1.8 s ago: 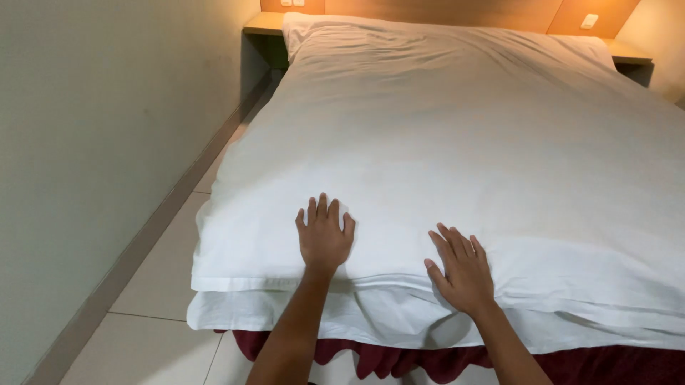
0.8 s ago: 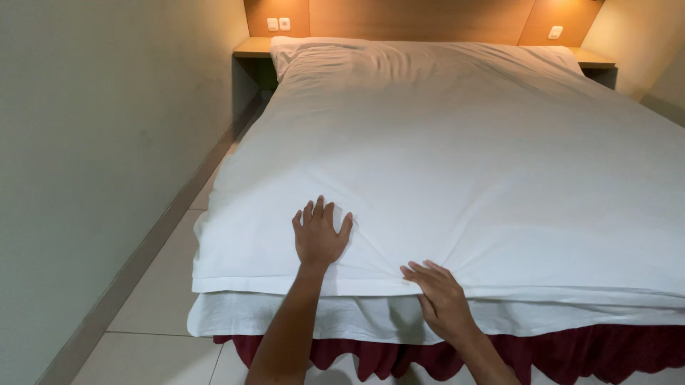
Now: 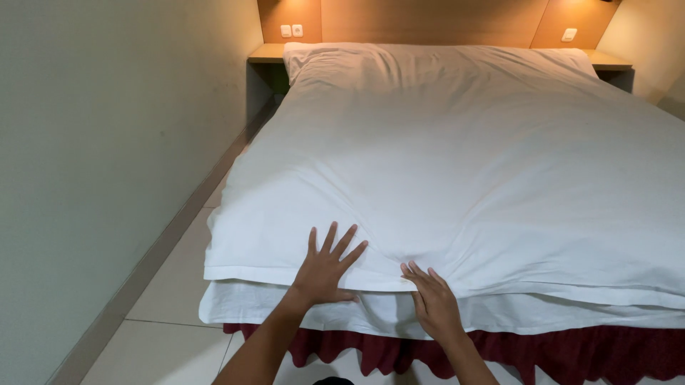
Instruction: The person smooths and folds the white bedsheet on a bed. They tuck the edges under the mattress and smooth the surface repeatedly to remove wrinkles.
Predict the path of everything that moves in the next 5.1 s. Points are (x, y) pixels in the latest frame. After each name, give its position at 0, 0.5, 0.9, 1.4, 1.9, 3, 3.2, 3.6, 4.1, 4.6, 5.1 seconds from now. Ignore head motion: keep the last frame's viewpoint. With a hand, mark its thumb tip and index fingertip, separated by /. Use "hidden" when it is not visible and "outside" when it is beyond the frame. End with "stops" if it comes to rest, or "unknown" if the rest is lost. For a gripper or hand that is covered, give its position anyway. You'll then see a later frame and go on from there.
white bedsheet (duvet): (449, 139) (448, 142) (445, 143) (437, 140) (417, 135) stops
left hand: (357, 302)/(367, 241) (253, 275)/(270, 248) (256, 292)/(273, 264) (270, 287)/(279, 260) (223, 277)/(229, 250) (218, 311)/(221, 281) (218, 311)/(221, 279) (223, 301)/(222, 269) (225, 301)/(237, 277) (289, 296)/(276, 263) (325, 233)/(318, 209)
right hand: (414, 286)/(403, 275) (413, 286)/(401, 272) (409, 286)/(400, 275) (350, 271)/(352, 246) (339, 234)/(348, 212) (342, 235)/(351, 214) (342, 234)/(351, 213) (342, 234)/(351, 213) (342, 235)/(351, 213) (323, 270)/(344, 216) (330, 271)/(341, 219)

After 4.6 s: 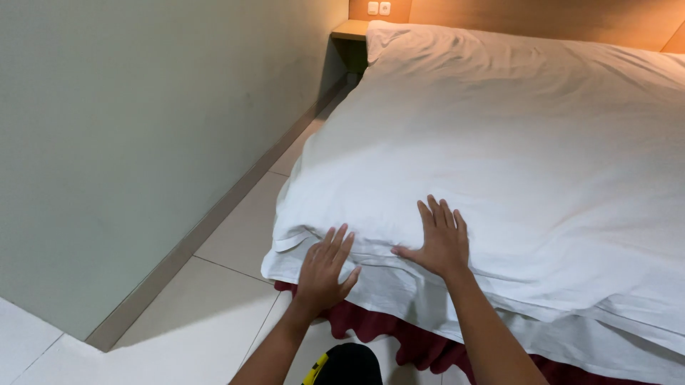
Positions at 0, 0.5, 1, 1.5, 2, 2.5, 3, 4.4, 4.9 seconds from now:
white bedsheet (duvet): (527, 139) (527, 136) (542, 137) (549, 136) (553, 131) (563, 125) (562, 124) (565, 131) (568, 134)
left hand: (357, 270)/(351, 235) (402, 216)/(399, 191) (401, 218)/(399, 194) (406, 223)/(409, 198) (532, 293)/(551, 248) (536, 268)/(547, 252) (537, 267)/(546, 254) (539, 269)/(538, 243) (538, 273)/(538, 245)
right hand: (393, 253)/(423, 202) (398, 255)/(419, 205) (420, 266)/(434, 224) (529, 265)/(544, 242) (533, 291)/(560, 253) (599, 299)/(631, 270) (608, 279)/(644, 249) (556, 322)/(585, 275) (620, 323)/(619, 295)

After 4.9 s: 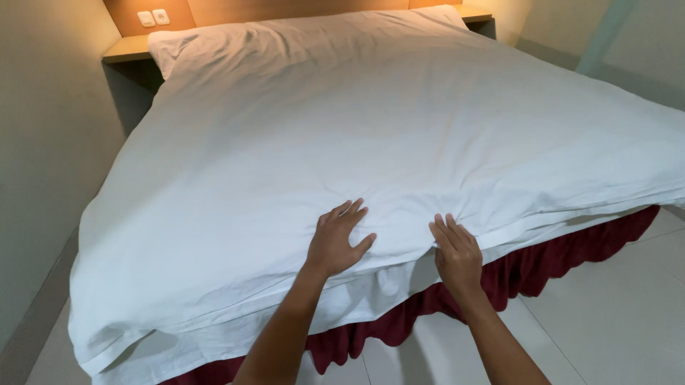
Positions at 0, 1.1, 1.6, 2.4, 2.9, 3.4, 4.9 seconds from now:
white bedsheet (duvet): (345, 102) (350, 102) (353, 98) (349, 99) (340, 99) (334, 95) (317, 92)
left hand: (373, 238)/(365, 211) (379, 248)/(374, 212) (375, 249)/(373, 212) (331, 277)/(364, 258) (322, 304)/(328, 275) (281, 230)/(272, 203) (300, 266)/(278, 233)
right hand: (445, 242)/(435, 222) (392, 275)/(389, 259) (394, 280)/(386, 271) (389, 278)/(382, 268) (385, 278)/(377, 265) (373, 270)/(378, 264) (307, 231)/(318, 204)

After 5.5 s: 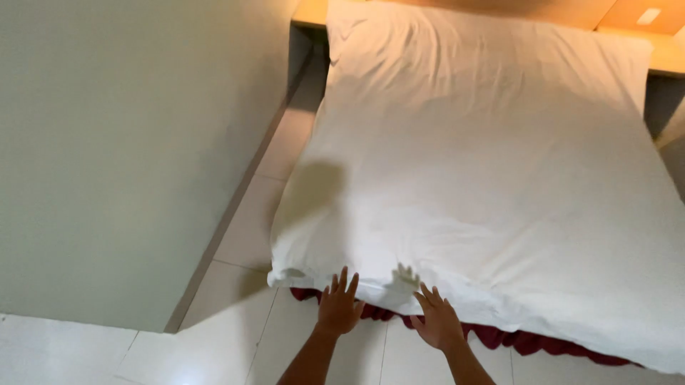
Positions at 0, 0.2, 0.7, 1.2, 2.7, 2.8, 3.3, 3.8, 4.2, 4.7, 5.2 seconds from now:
left hand: (363, 305)/(355, 274) (349, 287)/(340, 255) (282, 230)/(270, 199) (211, 167)/(202, 137) (234, 56)/(229, 34) (236, 48)/(232, 27) (250, 20)/(250, 2) (254, 9)/outside outside outside outside
right hand: (413, 317)/(418, 292) (425, 309)/(430, 279) (409, 246)/(420, 214) (353, 183)/(369, 151) (350, 72)/(363, 50) (351, 67)/(364, 46) (343, 55)/(360, 37) (345, 40)/(360, 23) (362, 20)/(376, 4) (371, 5)/outside outside

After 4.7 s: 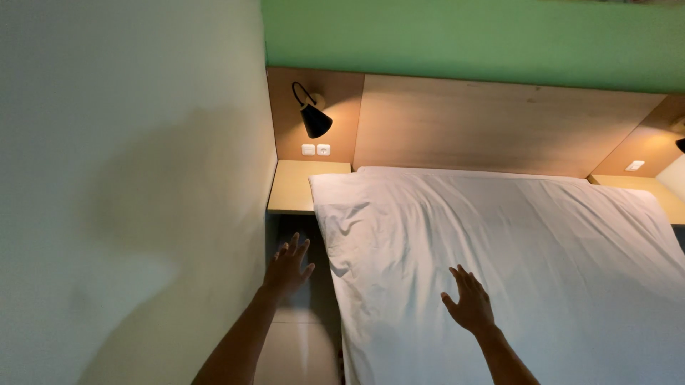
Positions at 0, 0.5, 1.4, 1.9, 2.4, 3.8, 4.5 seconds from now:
white bedsheet (duvet): (514, 305) (514, 305) (514, 305) (514, 305) (514, 305) (420, 187) (431, 195)
left hand: (312, 268)/(305, 241) (308, 220)/(305, 199) (328, 174)/(326, 160) (349, 162)/(347, 150) (353, 171)/(353, 163) (349, 184)/(347, 175) (354, 194)/(357, 185)
right hand: (443, 294)/(453, 268) (423, 244)/(433, 223) (411, 192)/(421, 178) (420, 177)/(428, 166) (409, 181)/(415, 173) (373, 180)/(374, 170) (388, 195)/(385, 189)

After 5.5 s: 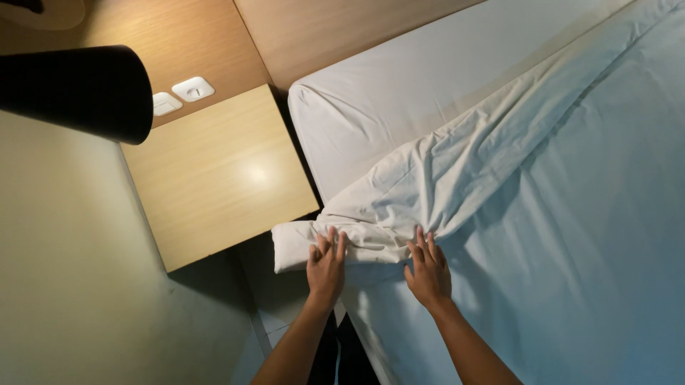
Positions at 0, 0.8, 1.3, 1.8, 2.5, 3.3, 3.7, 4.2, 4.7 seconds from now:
white bedsheet (duvet): (557, 246) (542, 277) (625, 228) (625, 228) (625, 228) (625, 228) (625, 228) (588, 214) (596, 227)
left hand: (335, 257)/(339, 232) (340, 338)/(336, 315) (324, 352)/(314, 319) (350, 285)/(348, 248) (415, 206)/(422, 169) (413, 143)/(432, 120) (432, 136)/(455, 114) (429, 130)/(453, 117) (433, 145)/(454, 122)
right hand: (409, 267)/(412, 244) (367, 322)/(348, 296) (384, 337)/(374, 304) (457, 294)/(460, 260) (546, 250)/(564, 219) (519, 210)/(543, 187) (503, 192)/(529, 165) (504, 160)/(498, 134) (522, 186)/(525, 157)

